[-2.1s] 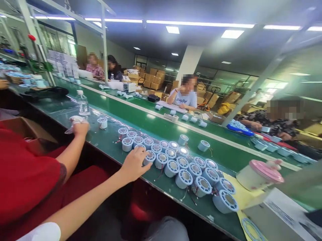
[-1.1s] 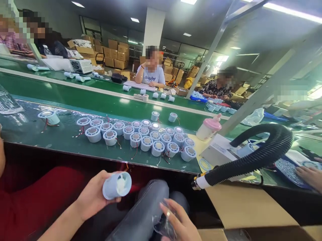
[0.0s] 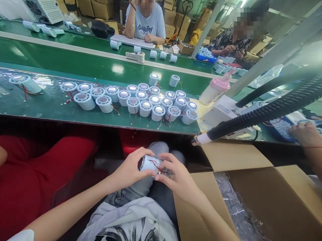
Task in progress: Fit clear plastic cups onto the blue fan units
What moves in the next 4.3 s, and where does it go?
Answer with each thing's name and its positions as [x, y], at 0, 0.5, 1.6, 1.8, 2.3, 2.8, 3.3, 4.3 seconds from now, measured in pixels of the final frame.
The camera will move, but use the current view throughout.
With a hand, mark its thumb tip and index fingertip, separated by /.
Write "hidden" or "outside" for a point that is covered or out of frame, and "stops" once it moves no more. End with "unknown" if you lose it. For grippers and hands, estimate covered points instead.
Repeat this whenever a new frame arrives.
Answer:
blue fan unit: [149, 165] [157, 166] [160, 168] [160, 170] [164, 175] [166, 177] [189, 193] [175, 206]
clear plastic cup: [162, 167] [165, 169] [168, 171] [168, 172] [171, 178] [172, 180] [196, 198] [182, 209]
left hand: [155, 172]/[156, 158] [157, 176]/[161, 158] [162, 177]/[162, 158] [160, 180]/[162, 160] [166, 177]/[168, 163] [162, 189]/[170, 161] [186, 209]/[199, 178] [168, 230]/[180, 185]
right hand: [157, 174]/[158, 174] [177, 159]/[176, 164] [231, 129]/[245, 124] [234, 130]/[249, 126] [172, 195]/[172, 172] [171, 198]/[175, 178] [195, 215]/[201, 191] [192, 209]/[184, 193]

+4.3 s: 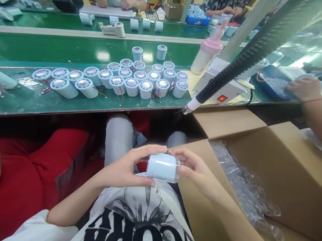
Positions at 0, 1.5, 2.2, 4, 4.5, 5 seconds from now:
blue fan unit: [162, 167] [169, 148] [167, 147] [110, 49] stops
clear plastic cup: [168, 168] [172, 149] [169, 148] [110, 50] stops
blue fan unit: hidden hidden hidden [228, 126] [158, 141] [168, 119]
left hand: [156, 186]/[166, 149] [167, 155]/[173, 130] [159, 158]/[166, 125] [141, 78]/[146, 69] [165, 131]/[166, 137] [167, 116]/[173, 117]
right hand: [176, 166]/[171, 157] [179, 160]/[178, 141] [182, 133]/[168, 142] [212, 134]/[230, 108] [213, 130]/[211, 126] unknown

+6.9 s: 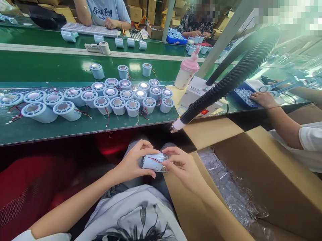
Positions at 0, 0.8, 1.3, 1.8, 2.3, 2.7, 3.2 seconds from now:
blue fan unit: [152, 161] [155, 166] [154, 172] [155, 174] [156, 173] [161, 163] [163, 167]
clear plastic cup: [162, 163] [161, 167] [161, 173] [161, 175] [161, 175] [164, 164] [165, 168]
left hand: [156, 175]/[160, 152] [152, 176]/[156, 150] [148, 189]/[158, 156] [147, 190]/[158, 158] [148, 193]/[158, 157] [158, 176]/[165, 152] [158, 184]/[167, 150]
right hand: [164, 160]/[166, 171] [163, 181]/[162, 164] [164, 186]/[163, 163] [166, 172]/[163, 165] [168, 158]/[157, 171] [171, 152]/[159, 170] [169, 184]/[171, 156]

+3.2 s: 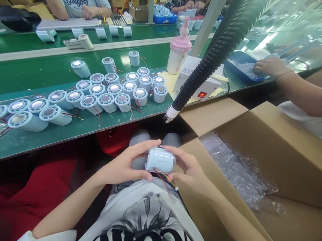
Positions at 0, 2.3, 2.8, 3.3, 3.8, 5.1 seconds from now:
blue fan unit: [160, 161] hidden [52, 76] stops
clear plastic cup: [163, 161] hidden [53, 77] stops
blue fan unit: [91, 103] [91, 103] [87, 113] [91, 143] [125, 164] [137, 155]
clear plastic cup: hidden hidden hidden [147, 155] [143, 150] [144, 155]
left hand: [153, 179]/[161, 143] [60, 75]/[59, 70] [77, 116]/[96, 106] [85, 122]/[101, 137] [125, 137]/[135, 158] [135, 167]/[140, 140]

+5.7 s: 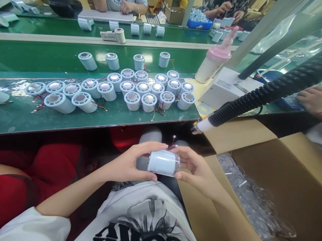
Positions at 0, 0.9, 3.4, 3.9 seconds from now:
blue fan unit: [162, 163] [165, 165] [89, 44] [82, 42]
clear plastic cup: [169, 164] [171, 166] [90, 46] [83, 45]
left hand: [157, 182]/[166, 147] [155, 182]/[169, 149] [97, 47]/[92, 42] [136, 110]/[131, 95]
right hand: [175, 174]/[172, 153] [178, 148]/[167, 166] unknown

